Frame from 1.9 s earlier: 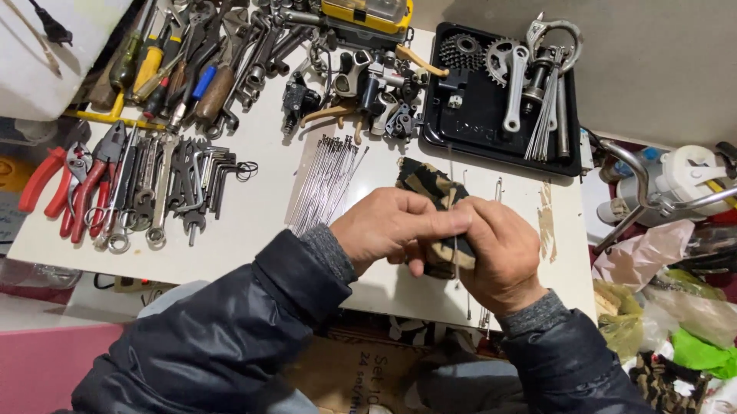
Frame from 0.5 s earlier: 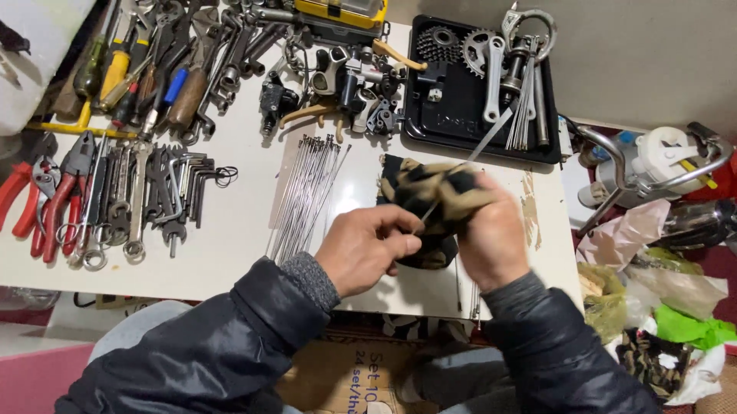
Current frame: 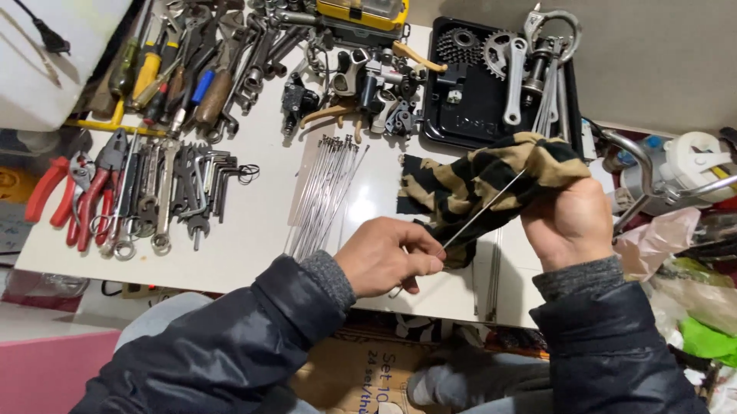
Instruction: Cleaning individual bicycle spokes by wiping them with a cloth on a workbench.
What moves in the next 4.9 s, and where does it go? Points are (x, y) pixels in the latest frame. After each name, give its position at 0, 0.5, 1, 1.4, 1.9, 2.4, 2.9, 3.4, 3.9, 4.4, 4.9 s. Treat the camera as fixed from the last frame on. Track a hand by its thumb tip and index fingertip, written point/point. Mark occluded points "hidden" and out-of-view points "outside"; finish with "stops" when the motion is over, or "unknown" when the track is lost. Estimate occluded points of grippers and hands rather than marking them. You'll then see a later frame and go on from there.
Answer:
black and tan striped cloth: (484, 184) (468, 200) (448, 207) (493, 186) (452, 207) (458, 205) (467, 206) (465, 216) (459, 226) stops
silver bicycle spoke: (484, 207) (469, 198) (452, 193) (486, 216) (473, 180) (447, 198) (434, 209) (381, 210) (378, 210) (406, 220) (400, 214)
left hand: (440, 264)/(442, 256) (434, 249)/(438, 241) (428, 243)/(425, 232) (445, 263)/(451, 265) (437, 243)/(431, 239) (432, 202)/(436, 220) (425, 209)/(417, 221) (419, 200)/(401, 214) (428, 208)/(411, 214) (418, 216)/(382, 228) (402, 210)/(386, 221)
right hand: (534, 152)/(535, 144) (486, 168)/(485, 169) (438, 200)/(435, 191) (544, 154)/(529, 138) (459, 216)/(445, 187) (467, 204)/(464, 180) (462, 190)/(476, 175) (489, 215)/(487, 186) (487, 228)/(480, 204) (487, 234)/(492, 210) (472, 209)/(475, 191)

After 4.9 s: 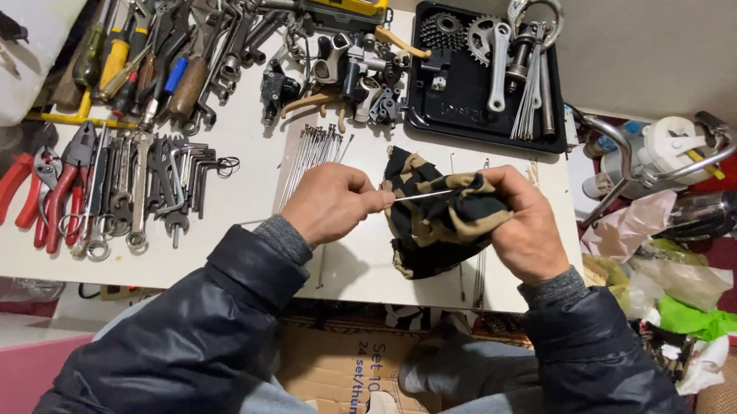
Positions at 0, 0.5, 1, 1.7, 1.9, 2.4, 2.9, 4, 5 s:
black and tan striped cloth: (440, 213) (446, 218) (432, 213) (483, 184) (464, 191) (483, 184) (446, 199) (449, 193) (476, 175)
silver bicycle spoke: (386, 201) (350, 198) (400, 203) (477, 174) (476, 170) (477, 172) (473, 157) (474, 153) (475, 183)
left hand: (388, 197)/(371, 209) (411, 192)/(390, 210) (417, 196)/(403, 212) (409, 199)/(403, 218) (411, 200)/(414, 211) (412, 208)/(410, 217) (412, 196)/(412, 200) (414, 198)/(408, 198) (427, 220)/(439, 228)
right hand: (458, 194)/(460, 175) (465, 202)/(466, 193) (439, 192)/(441, 183) (552, 138)/(533, 130) (495, 154)/(489, 142) (548, 132)/(533, 113) (466, 158)/(452, 154) (455, 161)/(445, 157) (542, 126)/(530, 117)

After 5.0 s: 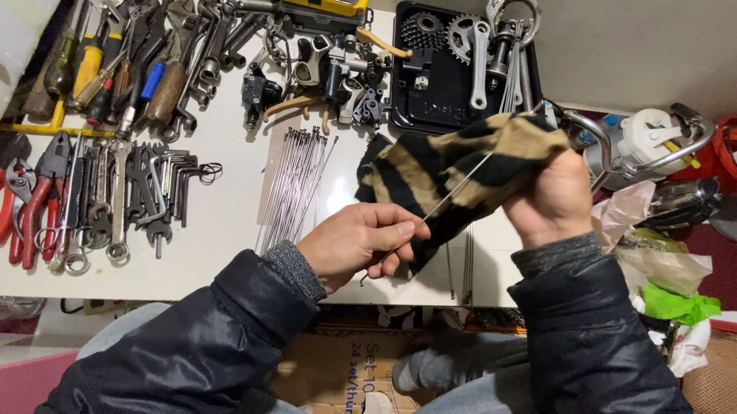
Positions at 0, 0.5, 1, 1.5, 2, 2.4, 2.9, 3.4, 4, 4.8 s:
black and tan striped cloth: (458, 178) (434, 206) (422, 249) (420, 213) (463, 179) (426, 199) (450, 191) (472, 175) (472, 174) (448, 189)
silver bicycle spoke: (458, 186) (441, 178) (428, 237) (456, 161) (463, 179) (457, 157) (455, 174) (464, 183) (469, 176) (430, 183)
left hand: (412, 224)/(424, 231) (398, 193)/(413, 187) (384, 206)/(404, 185) (406, 202)/(415, 195) (406, 227)/(415, 225) (411, 206)/(410, 199) (416, 214)/(425, 216) (414, 225)/(424, 228) (409, 222)/(413, 216) (415, 202)/(411, 194)
right hand: (520, 128)/(508, 120) (432, 185)/(423, 177) (435, 239)/(412, 229) (424, 193)/(418, 181) (520, 135)/(506, 122) (435, 176)/(428, 177) (474, 146)/(454, 145) (527, 124)/(514, 118) (528, 126)/(516, 113) (478, 148)/(472, 148)

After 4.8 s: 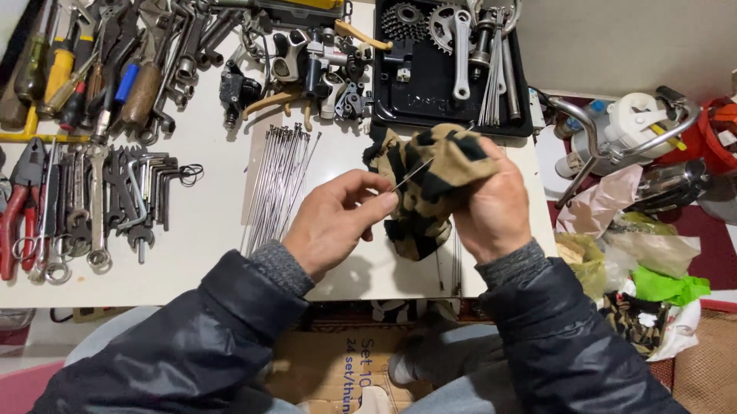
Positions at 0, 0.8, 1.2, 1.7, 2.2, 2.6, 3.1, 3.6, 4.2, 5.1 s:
black and tan striped cloth: (428, 182) (419, 197) (423, 205) (412, 224) (395, 215) (381, 221) (383, 226) stops
silver bicycle spoke: (409, 176) (360, 182) (382, 214) (307, 199) (297, 113) (333, 221) (294, 212) hidden hidden hidden
silver bicycle spoke: (434, 216) (434, 216) (434, 216) (434, 216) (434, 216) (434, 216) (434, 216) (425, 213) (427, 200) (433, 178)
bunch of silver spokes: (274, 187) (274, 187) (274, 187) (274, 187) (274, 187) (274, 187) (274, 187) (274, 187) (270, 202) (258, 190)
left hand: (393, 197)/(390, 188) (349, 171)/(347, 178) (370, 220)/(373, 226) (373, 197)/(361, 195) (280, 127)/(290, 129) (322, 212)/(330, 215) (311, 220)/(309, 216) (302, 223)/(303, 218) (289, 204)/(277, 183) (275, 195)/(242, 182)
right hand: (453, 139)/(447, 140) (436, 192)/(429, 181) (444, 176)/(445, 169) (442, 209)/(419, 182) (416, 192)/(417, 168) (388, 247)/(378, 211) (424, 224)/(416, 200) (428, 219)/(435, 220) (426, 210)/(432, 209) (440, 192)/(428, 177)

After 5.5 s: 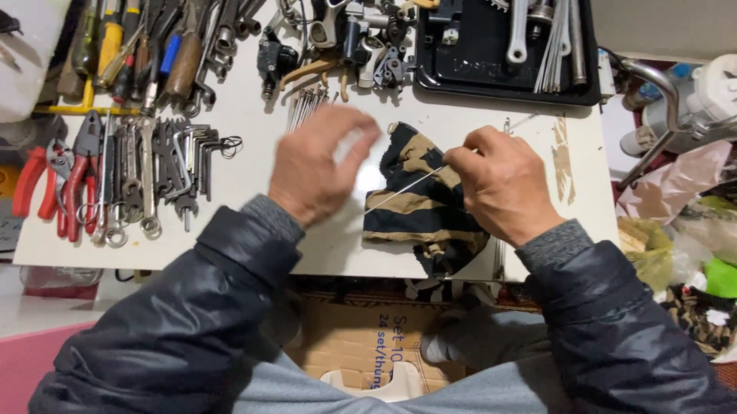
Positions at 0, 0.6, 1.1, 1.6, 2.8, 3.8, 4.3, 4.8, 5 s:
black and tan striped cloth: (424, 201) (424, 201) (440, 160) (421, 168) (461, 161) (498, 138) (452, 144) (523, 126) (480, 151)
silver bicycle spoke: (449, 166) (408, 113) (404, 114) (384, 106) (453, 92) (429, 57) (510, 112) (509, 141) (515, 109)
left hand: (373, 133)/(373, 129) (391, 147)/(395, 145) (426, 174)/(403, 146) (408, 116)/(402, 117) (440, 175)/(448, 131) (408, 87)/(400, 134) (461, 159)/(457, 168) (449, 185)/(456, 183) (454, 166)/(451, 157)
right hand: (460, 155)/(450, 162) (440, 188)/(467, 179) (471, 138)/(472, 122) (450, 217)/(449, 210) (507, 128)/(486, 120) (543, 108)/(531, 76) (474, 162)/(461, 154) (564, 105)/(544, 90) (492, 135)/(471, 147)

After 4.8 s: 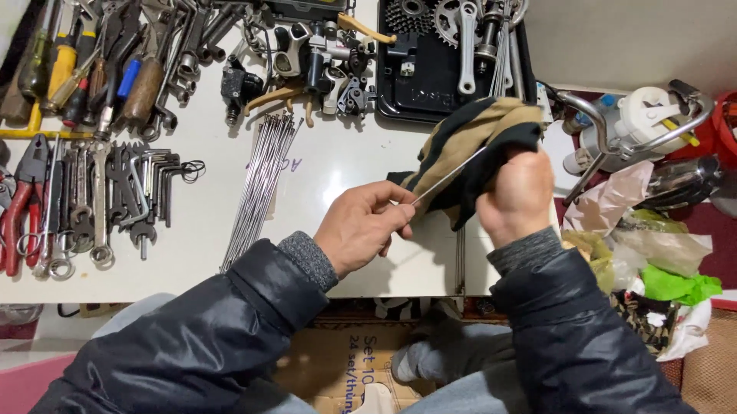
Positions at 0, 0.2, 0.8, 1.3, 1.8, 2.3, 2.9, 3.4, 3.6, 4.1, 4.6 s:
black and tan striped cloth: (472, 155) (435, 178) (471, 159) (471, 158) (453, 172) (481, 160) (438, 186) (443, 190) (449, 181) (425, 196) (461, 174)
silver bicycle spoke: (461, 168) (464, 140) (459, 160) (459, 163) (453, 162) (458, 161) (430, 166) (434, 170) (441, 166) (438, 158) (442, 173)
left hand: (409, 209)/(415, 207) (413, 191)/(411, 183) (407, 203)/(417, 205) (407, 206)/(415, 206) (407, 200)/(416, 200) (387, 204)/(400, 213) (385, 199)/(399, 207) (387, 205)/(398, 207) (397, 206)/(404, 201) (394, 196)/(399, 189) (389, 214)/(400, 218)
right hand: (505, 138)/(487, 125) (445, 164)/(426, 175) (492, 120)/(466, 121) (506, 109)/(488, 97) (477, 150)/(464, 141) (517, 121)/(500, 116) (454, 150)/(443, 152) (469, 134)/(456, 135) (475, 125)/(460, 125) (430, 156)/(425, 154) (492, 133)/(485, 124)

